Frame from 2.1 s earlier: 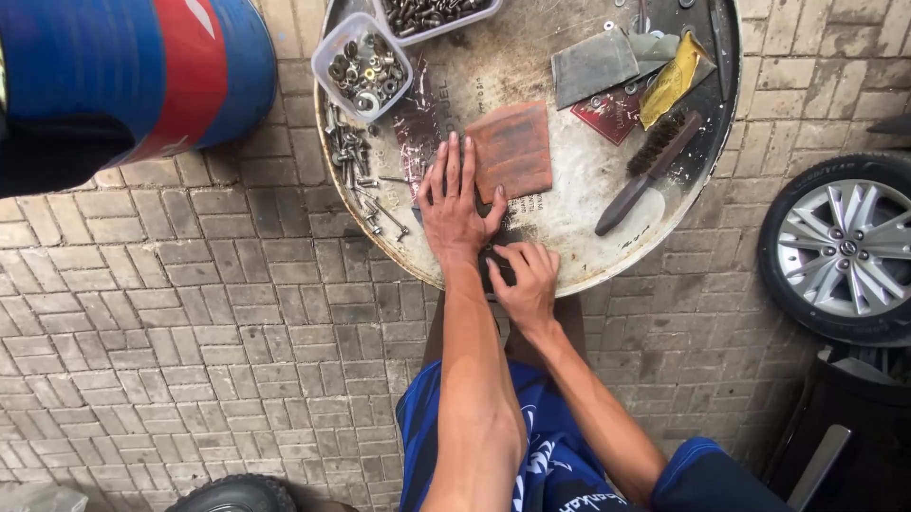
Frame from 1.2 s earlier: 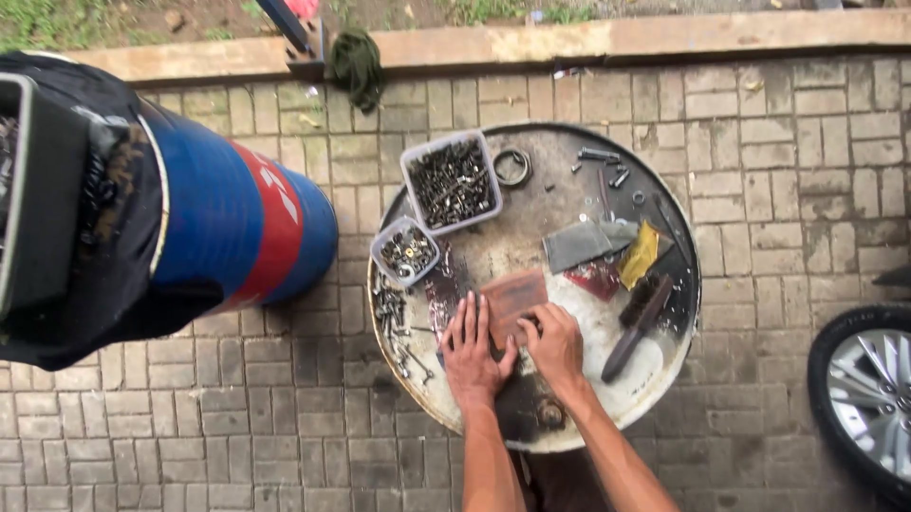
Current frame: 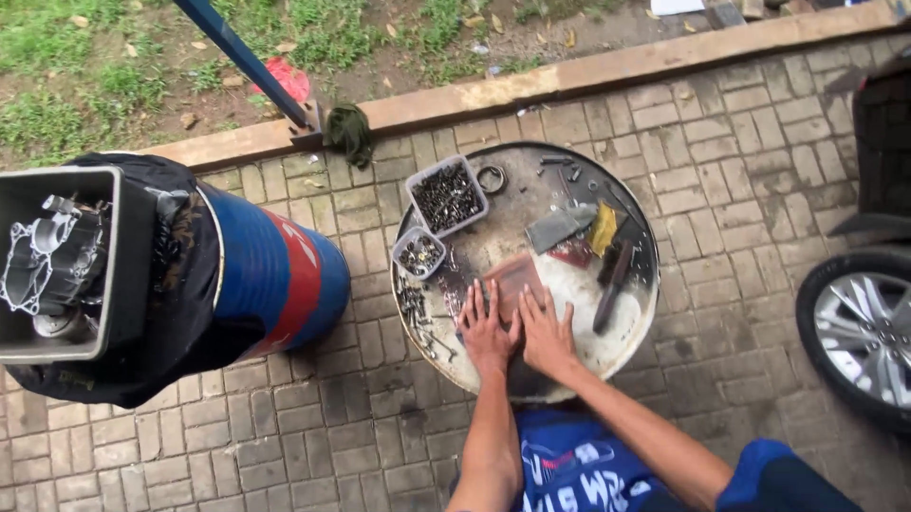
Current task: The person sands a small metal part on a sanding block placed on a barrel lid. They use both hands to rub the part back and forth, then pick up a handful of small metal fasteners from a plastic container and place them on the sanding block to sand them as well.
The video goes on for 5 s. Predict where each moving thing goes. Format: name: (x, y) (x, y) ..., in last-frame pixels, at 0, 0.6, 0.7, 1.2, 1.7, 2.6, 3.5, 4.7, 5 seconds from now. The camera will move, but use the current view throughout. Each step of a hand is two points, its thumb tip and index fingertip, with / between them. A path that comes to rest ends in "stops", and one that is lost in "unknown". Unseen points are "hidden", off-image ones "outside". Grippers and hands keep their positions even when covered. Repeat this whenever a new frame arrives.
reddish-brown sandpaper sheet: (512, 286) (515, 280) (516, 282) (522, 280) (523, 283) (517, 288) (532, 299) stops
left hand: (517, 310)/(496, 282) (523, 316)/(505, 295) (519, 318)/(509, 298) (522, 311)/(525, 271) (529, 310)/(522, 276) (523, 314)/(507, 284) (532, 315)/(524, 274) stops
right hand: (533, 343)/(522, 297) (543, 316)/(519, 277) (544, 312)/(518, 278) (551, 322)/(538, 275) (556, 322)/(536, 278) (555, 334)/(535, 288) (549, 348)/(544, 296) (561, 333)/(541, 282) (560, 332)/(540, 281)

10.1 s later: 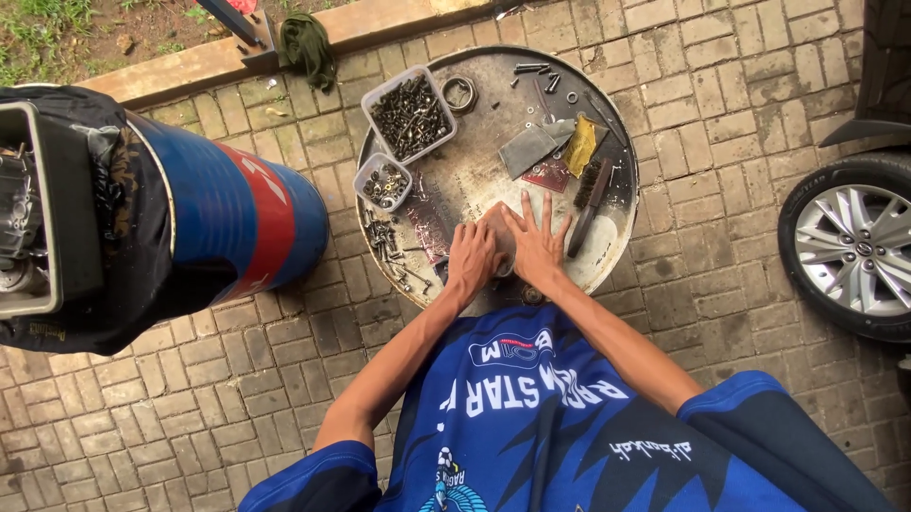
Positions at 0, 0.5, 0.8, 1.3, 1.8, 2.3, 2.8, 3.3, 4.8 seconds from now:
reddish-brown sandpaper sheet: (498, 230) (501, 229) (501, 230) (496, 231) (495, 223) (493, 213) (493, 211) stops
left hand: (503, 258)/(490, 229) (501, 258)/(495, 217) (500, 259)/(494, 218) (490, 253)/(495, 212) (491, 246)/(495, 208) (483, 234)/(501, 201) (480, 233)/(501, 199) (480, 231)/(500, 200) (492, 235)/(508, 228)
right hand: (523, 255)/(506, 209) (534, 268)/(508, 228) (532, 265)/(511, 219) (508, 229)/(509, 225) (510, 220)/(512, 218) (515, 210)/(516, 210) (510, 226)/(508, 230) (508, 237)/(507, 238) (510, 215)/(514, 217)

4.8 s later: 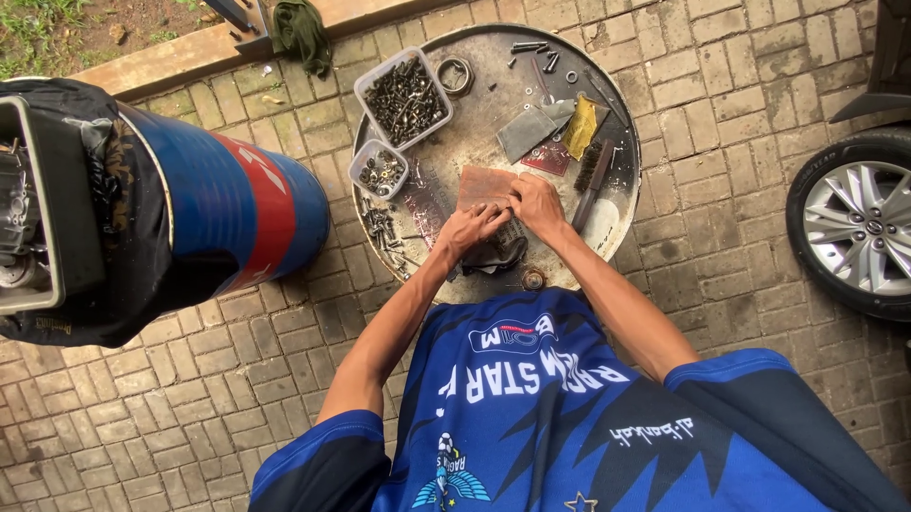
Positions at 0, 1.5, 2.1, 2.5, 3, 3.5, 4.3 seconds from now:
left hand: (492, 219)/(508, 211) (496, 219)/(514, 205) (506, 224)/(508, 214) (495, 221)/(513, 207) (505, 225)/(510, 213) (502, 256)/(513, 229) (505, 258)/(506, 236)
right hand: (510, 199)/(514, 200) (510, 198)/(516, 197) (508, 194)/(515, 194) (510, 198)/(516, 198) (509, 197)/(512, 198) (513, 201)/(518, 200) (508, 232)/(513, 233)

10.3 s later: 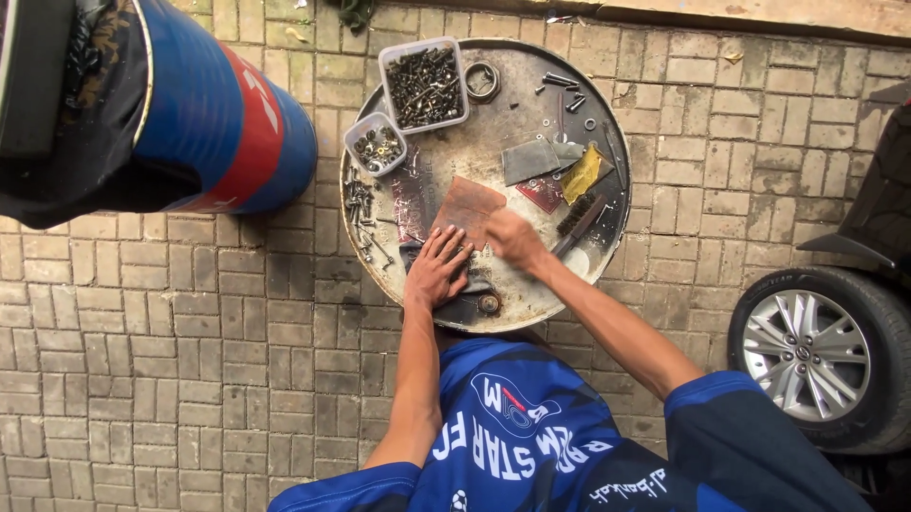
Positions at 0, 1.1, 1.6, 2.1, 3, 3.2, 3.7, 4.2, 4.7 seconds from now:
right hand: (486, 236)/(491, 238) (480, 253)/(484, 257) (492, 231)/(496, 232) (487, 234)/(488, 233) (490, 240)/(490, 233) (498, 235)/(496, 230) (488, 232)/(490, 227) (499, 247)/(484, 232) (508, 246)/(499, 238)

